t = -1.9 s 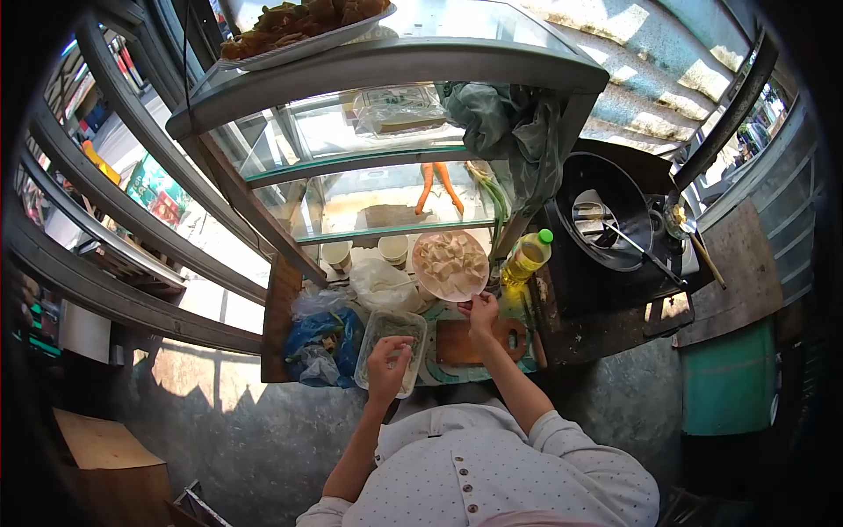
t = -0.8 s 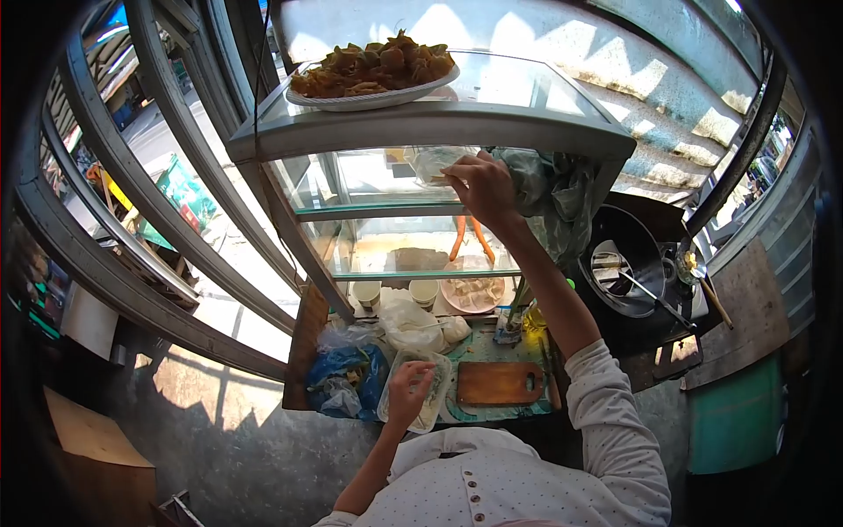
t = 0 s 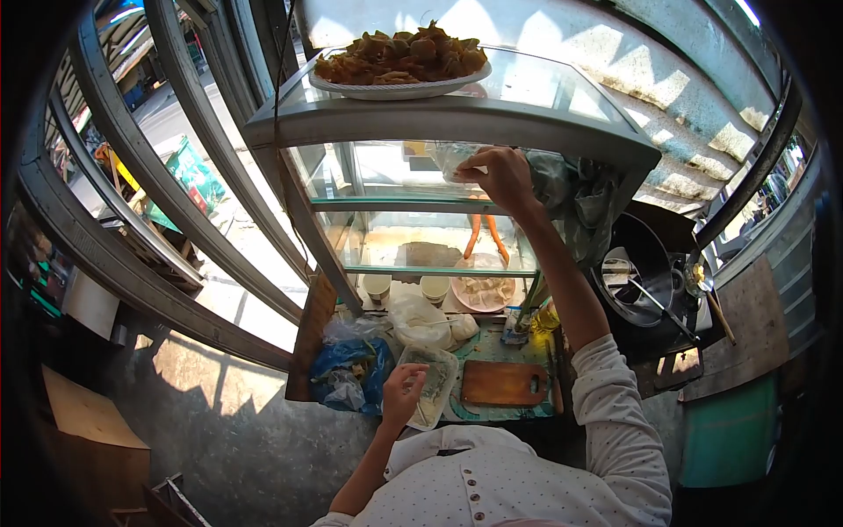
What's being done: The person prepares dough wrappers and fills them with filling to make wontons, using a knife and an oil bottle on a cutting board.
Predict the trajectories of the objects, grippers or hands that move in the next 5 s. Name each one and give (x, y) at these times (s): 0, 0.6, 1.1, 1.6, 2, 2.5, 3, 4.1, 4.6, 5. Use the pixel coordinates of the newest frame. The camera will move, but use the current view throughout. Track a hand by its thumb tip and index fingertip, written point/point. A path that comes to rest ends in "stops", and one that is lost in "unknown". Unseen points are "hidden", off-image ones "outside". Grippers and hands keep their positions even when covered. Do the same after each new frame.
pale dough wrapper sheet: hidden hidden hidden (467, 164) (474, 320) (468, 369) (471, 366) (483, 376) (505, 386) (504, 386)
right hand: (462, 176)/(463, 168) (461, 171)/(463, 167) (466, 166)/(469, 164) (483, 161)/(487, 154) (492, 292)/(494, 288) (469, 390)/(466, 388) (469, 395)/(466, 391) (507, 377)/(502, 370) (528, 389)/(531, 383) (521, 389)/(525, 380)

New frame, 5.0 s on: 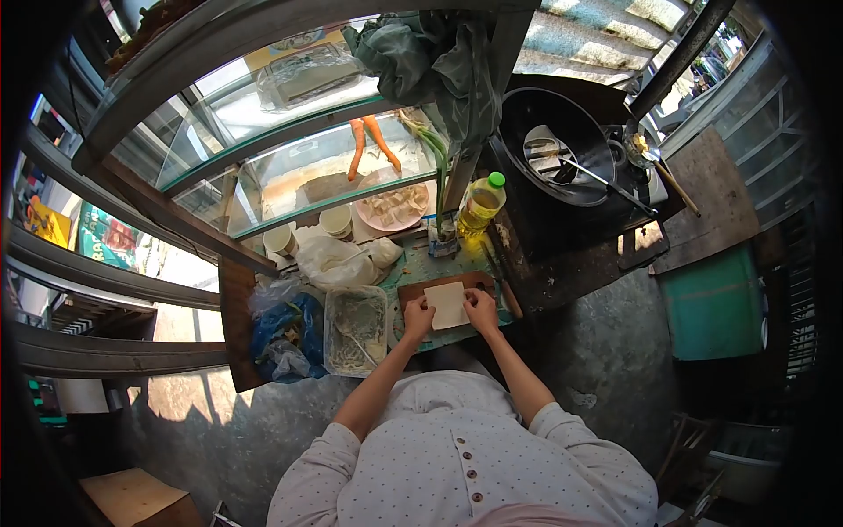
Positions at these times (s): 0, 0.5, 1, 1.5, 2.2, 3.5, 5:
wooden-handled knife: (502, 281) (502, 281) (502, 281) (500, 278) (492, 281) (449, 308) (450, 308)
left hand: (430, 307)/(427, 296) (442, 331)/(443, 315) (437, 328)/(437, 327) (438, 326)/(438, 325) (436, 328)/(438, 325) stops
right hand: (466, 302)/(468, 291) (472, 312)/(475, 301) (471, 314)/(474, 312) (502, 299)/(508, 288) (499, 305)/(508, 297) (454, 329)/(459, 330) (453, 330)/(461, 331)

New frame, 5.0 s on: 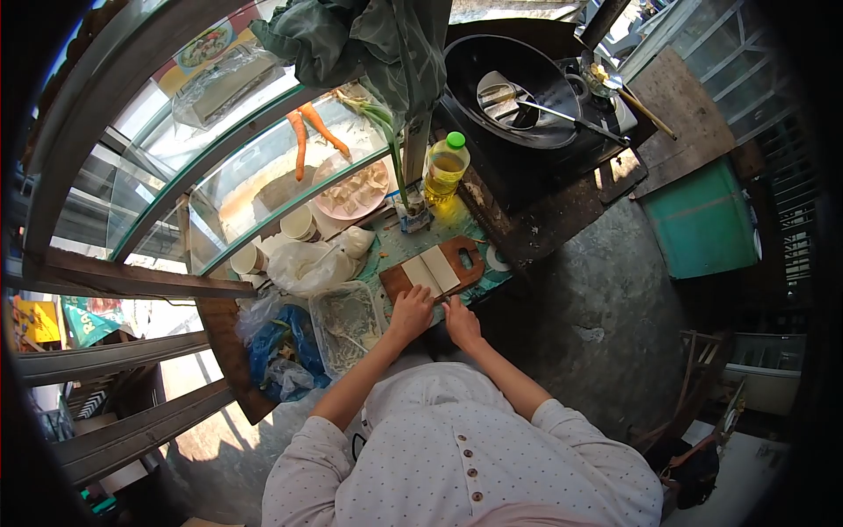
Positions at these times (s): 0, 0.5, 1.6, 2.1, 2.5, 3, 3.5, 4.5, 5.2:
left hand: (428, 314)/(431, 298) (428, 291)/(446, 272) (421, 285)/(423, 260) (424, 295)/(417, 267) (424, 296)/(417, 267) (420, 288)/(411, 263) (416, 271)/(410, 263) stops

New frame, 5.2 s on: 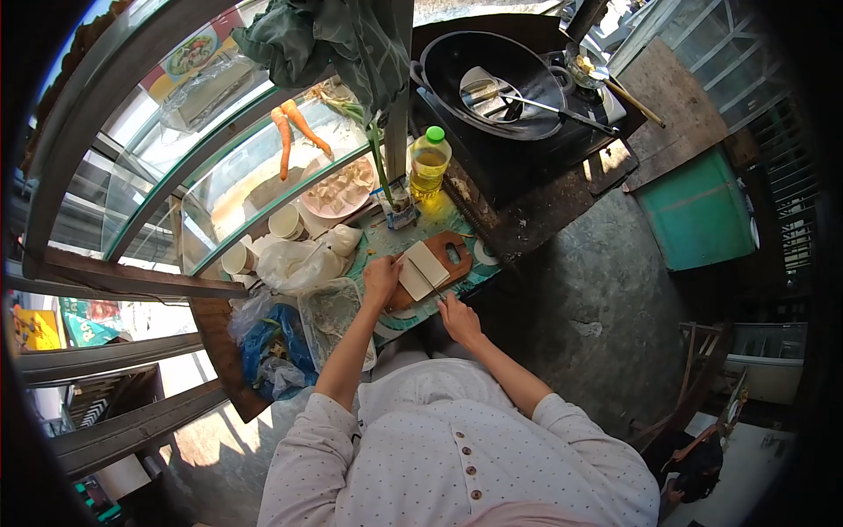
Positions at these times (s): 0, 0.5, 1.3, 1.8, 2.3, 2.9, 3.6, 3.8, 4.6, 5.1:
wooden-handled knife: (432, 285) (434, 289) (432, 289) (434, 289) (437, 292) (438, 291) (442, 290) (462, 278) (473, 268) (470, 270)
left hand: (401, 264)/(394, 263) (400, 266)/(393, 262) (398, 270)/(390, 265) (397, 272)/(391, 270) (396, 272)/(390, 270) (396, 272)/(389, 269) (396, 274)/(389, 270) (400, 280)/(395, 277) (413, 255)/(407, 251) (415, 254)/(411, 247)
right hand: (441, 303)/(450, 303) (442, 308)/(452, 306) (443, 308)/(453, 304) (448, 307)/(459, 304) (451, 311)/(461, 306) (451, 312)/(461, 308) (456, 310)/(465, 308) (467, 302)/(475, 303) (468, 288)/(471, 286) (468, 292)/(470, 291)

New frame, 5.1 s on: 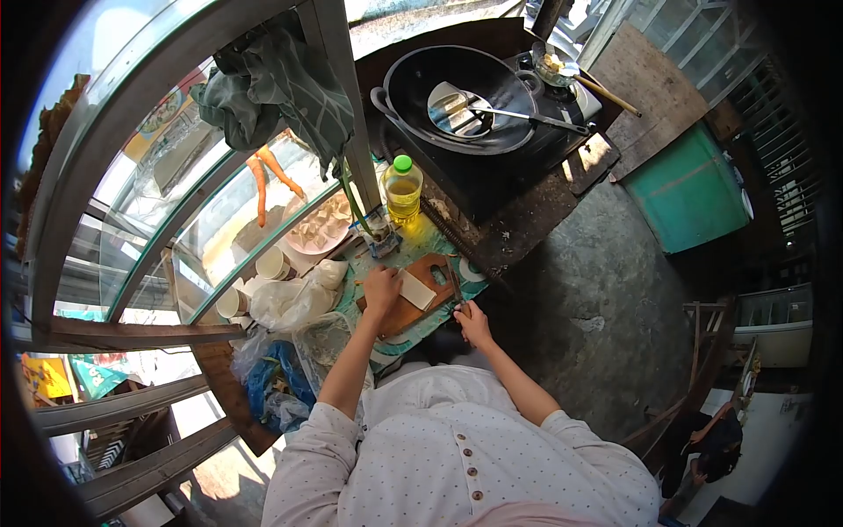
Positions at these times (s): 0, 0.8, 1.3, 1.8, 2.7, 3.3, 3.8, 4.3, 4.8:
pale dough wrapper sheet: (416, 290) (399, 296) stops
wooden-handled knife: (456, 290) (431, 300) (429, 301) (428, 297) (415, 305) (411, 308) stops
left hand: (401, 280)/(396, 274) (399, 311)/(380, 287) (405, 308)/(390, 287) (403, 301)/(389, 282) (392, 318)/(373, 294) stops
right hand: (456, 312)/(459, 310) (444, 314)/(445, 310) (441, 315)/(442, 312) (440, 310)/(441, 307) (432, 319)/(437, 325) (426, 322)/(432, 326) stops

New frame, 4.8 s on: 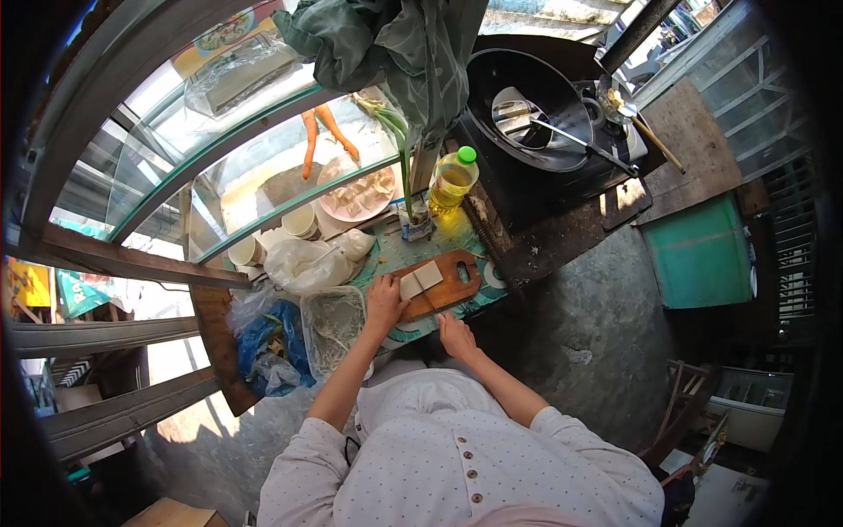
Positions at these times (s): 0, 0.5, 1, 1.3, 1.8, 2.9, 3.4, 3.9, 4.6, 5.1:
pale dough wrapper sheet: (420, 279) (420, 279) (420, 279) (420, 279) (420, 279) (425, 281) (411, 291) (414, 292) (391, 297) (391, 294)
wooden-handled knife: (428, 300) (430, 298) (429, 300) (432, 300) (441, 308) (456, 294) (439, 303) (474, 266) (484, 270) (484, 270)
left hand: (406, 303)/(398, 281) (406, 303)/(397, 280) (407, 303)/(397, 281) (407, 302)/(397, 281) (408, 302)/(397, 282) (419, 298)/(409, 283) (408, 295)/(404, 281) (421, 300)/(413, 275) (397, 323)/(393, 316) (372, 340)/(371, 336)
right hand: (440, 317)/(447, 321) (443, 315)/(448, 321) (442, 319)/(447, 324) (445, 318)/(450, 324) (455, 326)/(458, 333) (465, 303)/(467, 312) (455, 311)/(457, 317) (480, 287)/(485, 275) (404, 309)/(401, 282) (403, 304)/(397, 290)

